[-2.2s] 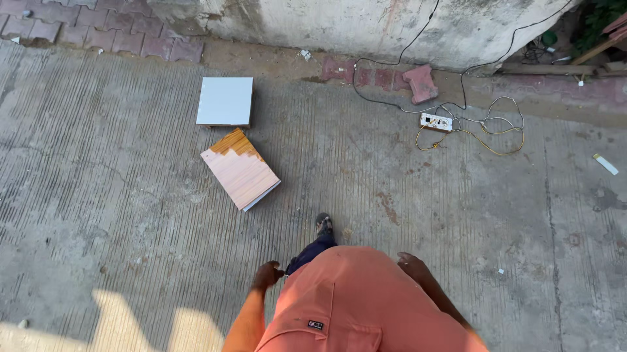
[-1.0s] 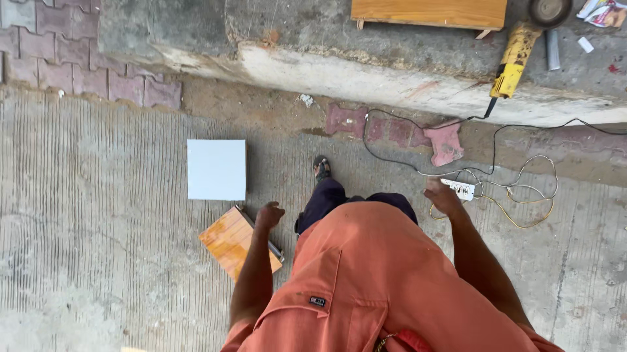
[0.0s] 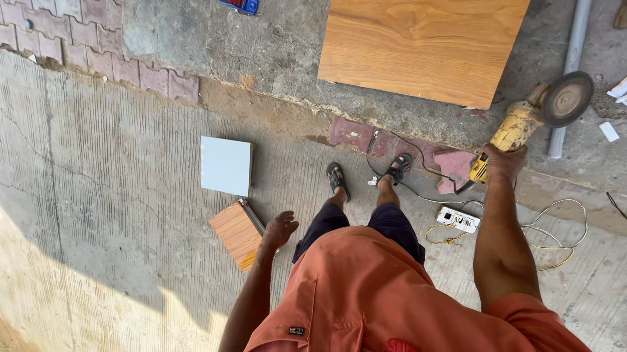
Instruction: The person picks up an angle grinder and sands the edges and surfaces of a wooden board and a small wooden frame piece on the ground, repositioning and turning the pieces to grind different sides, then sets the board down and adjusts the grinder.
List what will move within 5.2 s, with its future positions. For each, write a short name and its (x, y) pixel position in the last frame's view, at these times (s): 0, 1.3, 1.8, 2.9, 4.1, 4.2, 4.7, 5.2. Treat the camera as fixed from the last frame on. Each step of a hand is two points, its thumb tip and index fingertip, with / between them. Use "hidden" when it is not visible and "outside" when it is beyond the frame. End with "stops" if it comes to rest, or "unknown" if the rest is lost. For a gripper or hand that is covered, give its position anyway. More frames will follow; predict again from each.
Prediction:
yellow angle grinder: (519, 124) (220, 151) (235, 150) (272, 161) (285, 1) outside (298, 3) (302, 2)
wooden board with two plywood legs: (421, 44) (421, 44) (421, 44) (434, 5) (463, 26) (463, 28) (461, 23) (464, 22)
left hand: (301, 220)/(296, 208) (235, 130)/(265, 116) (235, 136)/(255, 119) (272, 158)/(271, 152) (304, 24)/outside (306, 26)/outside (312, 29)/outside (315, 29)/outside
right hand: (483, 137)/(514, 132) (287, 185)/(276, 155) (294, 179)/(282, 152) (474, 54)/(459, 34) (550, 89)/outside (550, 92)/(612, 62) (544, 89)/(587, 59) (547, 87)/(585, 58)

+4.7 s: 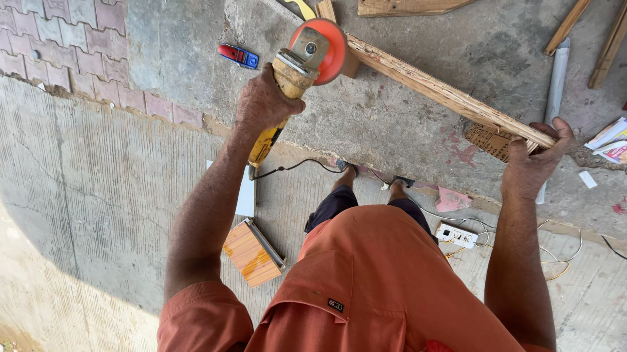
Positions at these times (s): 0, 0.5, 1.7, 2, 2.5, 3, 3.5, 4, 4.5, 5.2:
yellow angle grinder: (284, 94) (288, 94) (291, 90) (290, 89) (291, 95) (307, 97) (318, 95) (336, 97) (321, 96) (381, 121)
wooden board with two plywood legs: (436, 92) (438, 92) (437, 85) (439, 84) (436, 83) (438, 85) (436, 84) (435, 85) (438, 85) (422, 76)
left hand: (299, 106)/(274, 76) (302, 107)/(276, 76) (305, 102)/(276, 71) (305, 100)/(276, 72) (309, 105)/(282, 78) (326, 109)/(297, 80) (333, 109)/(305, 78) (346, 113)/(324, 83) (335, 113)/(308, 81) (390, 141)/(371, 104)
right hand: (516, 148)/(553, 124) (519, 147)/(551, 124) (517, 141)/(554, 118) (519, 140)/(555, 118) (516, 139)/(553, 116) (508, 139)/(545, 115) (504, 134)/(539, 110) (508, 134)/(544, 109) (481, 154)/(537, 122) (452, 154)/(497, 120)

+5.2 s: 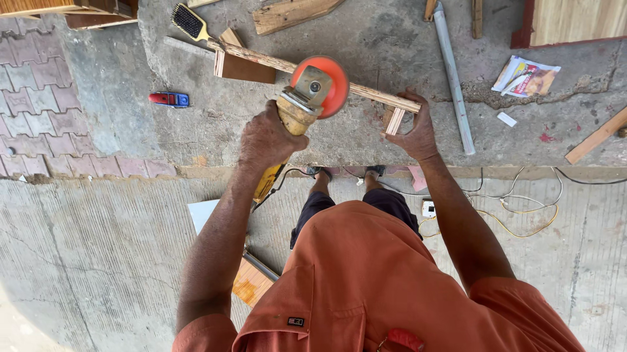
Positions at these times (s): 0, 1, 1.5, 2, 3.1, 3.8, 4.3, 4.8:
yellow angle grinder: (290, 125) (317, 113) (248, 98) (225, 95) (205, 85) (367, 101) (370, 103) (356, 98)
wooden board with two plywood legs: (313, 76) (310, 73) (324, 77) (327, 77) (330, 77) (309, 71) stops
left hand: (303, 141)/(277, 113) (328, 131)/(303, 97) (265, 109)/(235, 84) (242, 102)/(213, 80) (224, 92)/(193, 72) (369, 122)/(358, 78) (374, 129)/(361, 80) (358, 122)/(346, 76)
right hand: (381, 136)/(406, 95) (376, 135)/(399, 93) (386, 136)/(411, 95) (392, 136)/(416, 96) (397, 136)/(427, 94) (366, 128)/(411, 88) (366, 129)/(400, 92) (366, 129)/(404, 90)

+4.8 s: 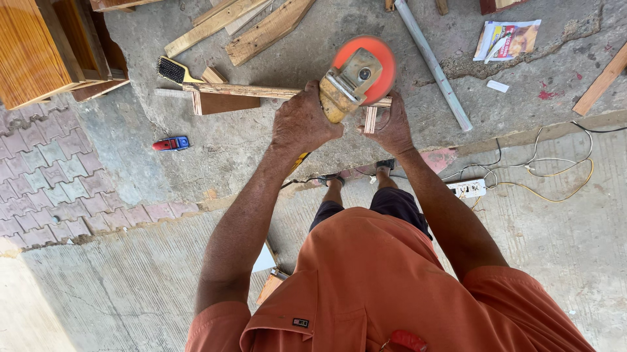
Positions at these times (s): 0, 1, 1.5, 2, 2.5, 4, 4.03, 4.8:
yellow angle grinder: (331, 110) (239, 130) (193, 170) (236, 220) (198, 241) (176, 203) (177, 202) (201, 194)
wooden board with two plywood legs: (284, 94) (292, 91) (302, 87) (324, 72) (279, 78) (306, 112) (306, 112) (302, 105)
left hand: (337, 131)/(317, 91) (257, 139)/(228, 122) (210, 168)/(190, 159) (243, 214)/(234, 212) (205, 234)/(190, 226) (203, 212)/(166, 190) (204, 211)/(167, 190) (225, 209)/(187, 179)
right hand: (354, 133)/(380, 88) (360, 128)/(384, 86) (396, 120)/(414, 64) (278, 79)/(279, 62) (328, 63)/(328, 55) (371, 90)/(366, 85) (371, 89)/(366, 85) (359, 94)/(358, 84)

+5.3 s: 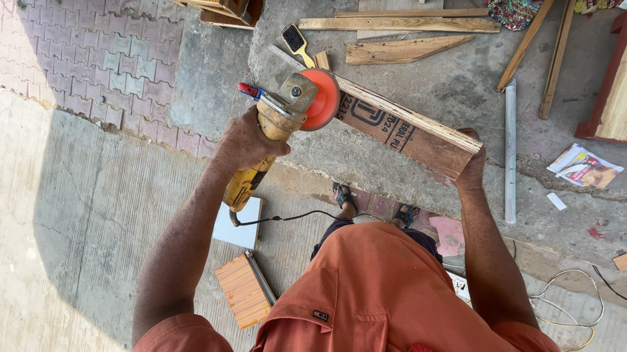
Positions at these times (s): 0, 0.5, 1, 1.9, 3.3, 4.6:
yellow angle grinder: (270, 133) (274, 126) (299, 144) (348, 138) (261, 110) (295, 128)
wooden board with two plywood legs: (392, 124) (385, 125) (380, 139) (383, 119) (413, 121) (410, 122)
left hand: (287, 152)/(265, 118) (289, 148)/(268, 112) (311, 166)/(292, 126) (355, 161)/(339, 119) (280, 129)/(256, 104) (306, 151)/(290, 116)
right hand: (453, 142)/(454, 136) (436, 148)/(445, 137) (434, 146)/(442, 142) (440, 133)/(444, 132) (457, 139)/(479, 129) (478, 140)/(480, 131)

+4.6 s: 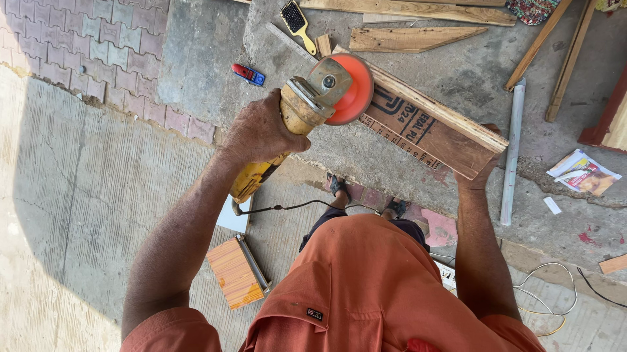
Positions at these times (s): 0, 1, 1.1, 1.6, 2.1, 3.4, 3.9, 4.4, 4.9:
yellow angle grinder: (293, 121) (310, 122) (320, 126) (288, 105) (300, 111) (270, 91) (265, 139) (262, 151) (260, 110)
wooden board with two plywood legs: (413, 117) (408, 120) (408, 120) (415, 119) (415, 117) (418, 106) (428, 104) (434, 95) (439, 102)
left hand: (305, 147)/(288, 107) (322, 148)/(302, 103) (328, 152)/(307, 109) (304, 130)/(282, 92) (312, 138)/(291, 100) (289, 112)/(267, 81) (277, 142)/(271, 126) (273, 156)/(271, 142) (272, 128)/(261, 101)
right hand: (481, 139)/(483, 130) (464, 136)/(469, 134) (474, 137)/(473, 134) (468, 134)/(475, 131) (461, 133)/(470, 130) (470, 122)/(485, 111) (568, 144)/outside (399, 91)/(422, 33) (491, 125)/(526, 95)

